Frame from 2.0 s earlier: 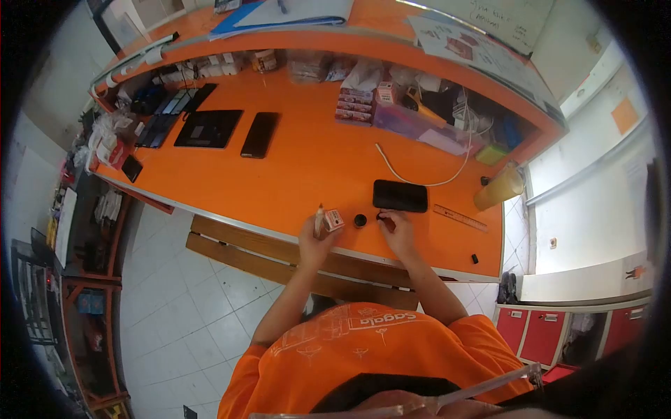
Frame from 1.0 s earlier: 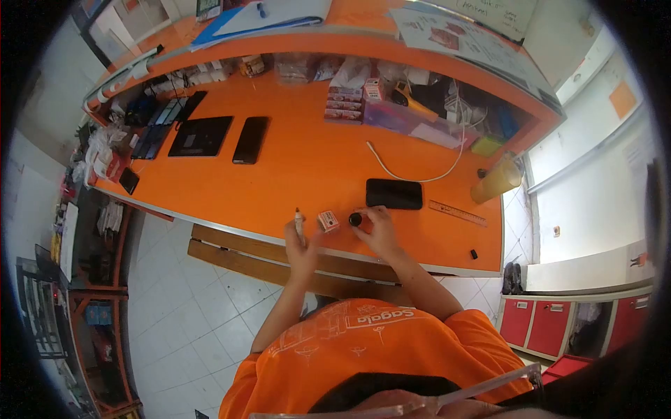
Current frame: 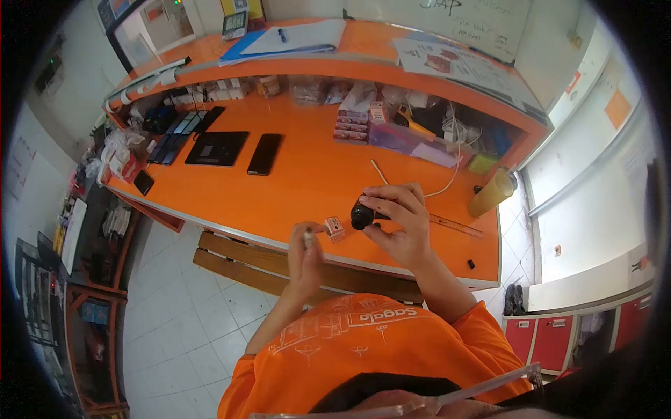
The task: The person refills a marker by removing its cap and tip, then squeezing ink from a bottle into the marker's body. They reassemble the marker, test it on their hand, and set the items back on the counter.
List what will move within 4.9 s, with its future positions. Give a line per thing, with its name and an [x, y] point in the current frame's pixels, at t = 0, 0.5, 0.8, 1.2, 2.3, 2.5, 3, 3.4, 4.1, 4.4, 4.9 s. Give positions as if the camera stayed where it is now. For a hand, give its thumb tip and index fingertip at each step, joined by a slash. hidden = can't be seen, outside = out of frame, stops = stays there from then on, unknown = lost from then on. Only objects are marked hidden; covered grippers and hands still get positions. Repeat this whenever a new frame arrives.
white marker pen: [308, 241] [332, 228] [333, 227] [334, 225] [334, 222] [334, 223] [333, 224] [331, 223] [332, 222] [332, 220] [333, 217]
black ink bottle: [364, 214] [350, 186] [348, 184] [348, 182] [344, 177] [343, 177] [341, 179] [338, 180] [335, 177] [336, 174] [334, 171]
left hand: [313, 244]/[314, 227] [332, 242]/[331, 225] [333, 241]/[329, 223] [334, 238]/[330, 220] [335, 237]/[332, 217] [334, 237]/[331, 217] [333, 238]/[330, 219] [333, 238]/[329, 218] [333, 236]/[329, 216] stops
right hand: [366, 227]/[366, 201] [363, 198]/[348, 177] [362, 194]/[343, 180] [363, 192]/[344, 180] [362, 192]/[340, 177] [362, 192]/[340, 177] [360, 197]/[337, 181] [357, 197]/[332, 181] [353, 190]/[327, 180] [353, 188]/[328, 179] [350, 184]/[328, 174]

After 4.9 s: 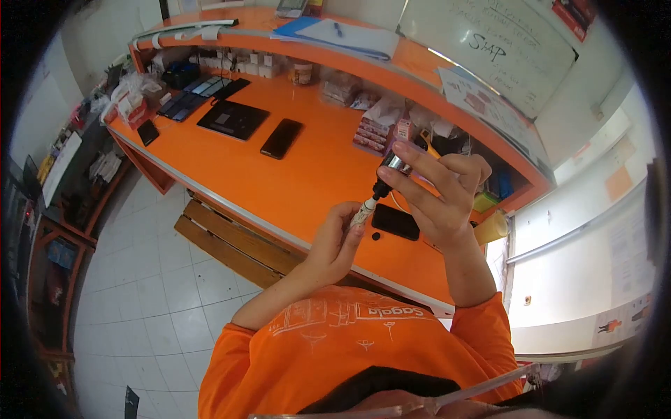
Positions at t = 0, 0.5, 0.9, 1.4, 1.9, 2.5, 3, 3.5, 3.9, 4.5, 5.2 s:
white marker pen: [363, 214] [364, 213] [364, 213] [364, 212] [368, 215] [370, 217] [366, 219] [349, 222] [335, 243] [362, 242] [362, 240]
black ink bottle: [392, 171] [395, 170] [393, 170] [392, 170] [400, 170] [399, 172] [398, 179] [404, 197] [379, 250] [374, 249] [374, 250]
left hand: [360, 228]/[361, 209] [360, 227]/[364, 207] [359, 227]/[363, 208] [362, 227]/[362, 208] [366, 229]/[364, 208] [365, 233]/[364, 212] [363, 234]/[361, 213] [346, 233]/[343, 218] [351, 254]/[339, 242] [373, 258]/[365, 240] [374, 257]/[363, 245]
right hand: [401, 187]/[390, 172] [406, 185]/[392, 171] [405, 187]/[391, 169] [402, 188]/[386, 170] [409, 177]/[392, 172] [404, 184]/[390, 174] [406, 189]/[390, 182] [396, 212]/[403, 193] [379, 257]/[383, 243] [387, 248]/[385, 237] [378, 254]/[381, 246]

